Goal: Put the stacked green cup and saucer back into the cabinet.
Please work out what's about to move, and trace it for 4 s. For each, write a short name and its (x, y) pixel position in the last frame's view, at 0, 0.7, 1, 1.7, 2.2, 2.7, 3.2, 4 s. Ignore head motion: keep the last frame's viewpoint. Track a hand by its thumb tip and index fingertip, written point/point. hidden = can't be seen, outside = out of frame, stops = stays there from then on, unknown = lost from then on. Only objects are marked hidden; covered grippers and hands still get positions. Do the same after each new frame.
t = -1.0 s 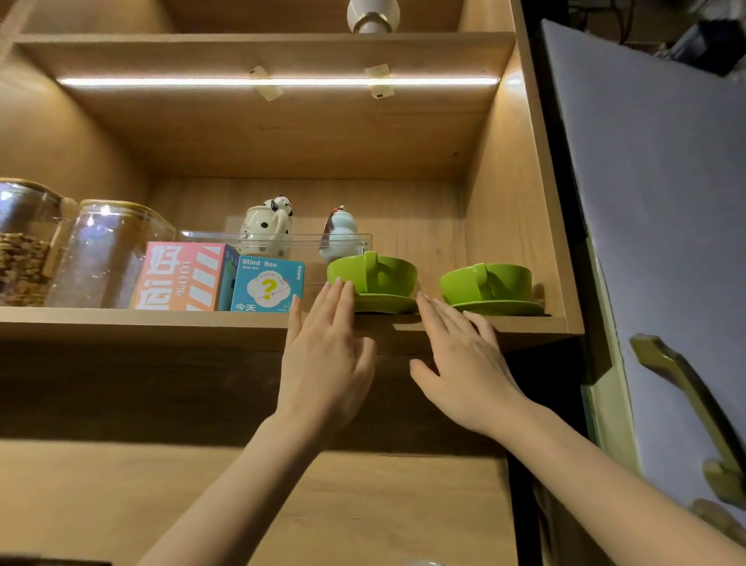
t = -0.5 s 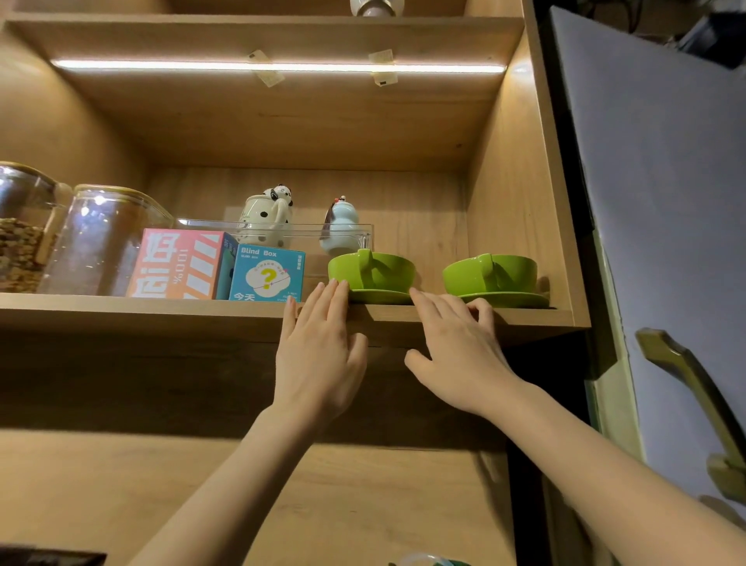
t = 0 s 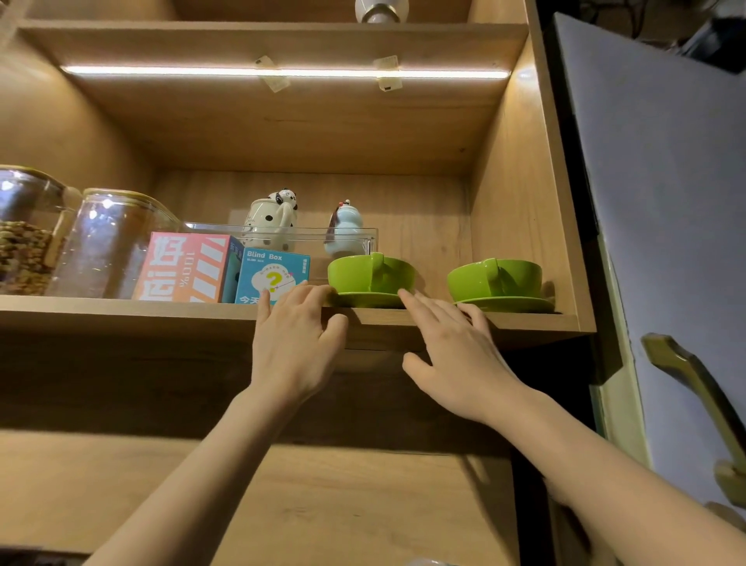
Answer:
left hand: (340, 309)/(337, 285) (395, 319)/(368, 272) (333, 320)/(313, 275) (354, 325)/(339, 274) (358, 348)/(349, 277) (351, 351)/(349, 278) (484, 320)/(464, 271) (518, 318)/(507, 272)
right hand: (398, 342)/(394, 278) (400, 335)/(412, 310) (392, 351)/(389, 278) (398, 337)/(403, 283) (391, 336)/(402, 293) (389, 342)/(403, 287) (495, 376)/(494, 307) (532, 338)/(537, 272)

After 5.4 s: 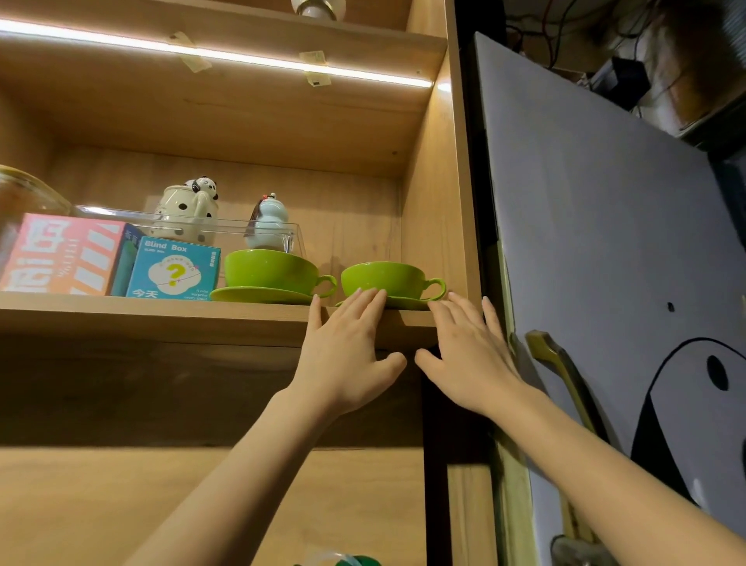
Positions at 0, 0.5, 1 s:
left hand: (403, 348)/(391, 277) (392, 348)/(369, 277) (384, 358)/(370, 277)
right hand: (414, 337)/(425, 288) (401, 341)/(406, 279) (400, 339)/(409, 281)

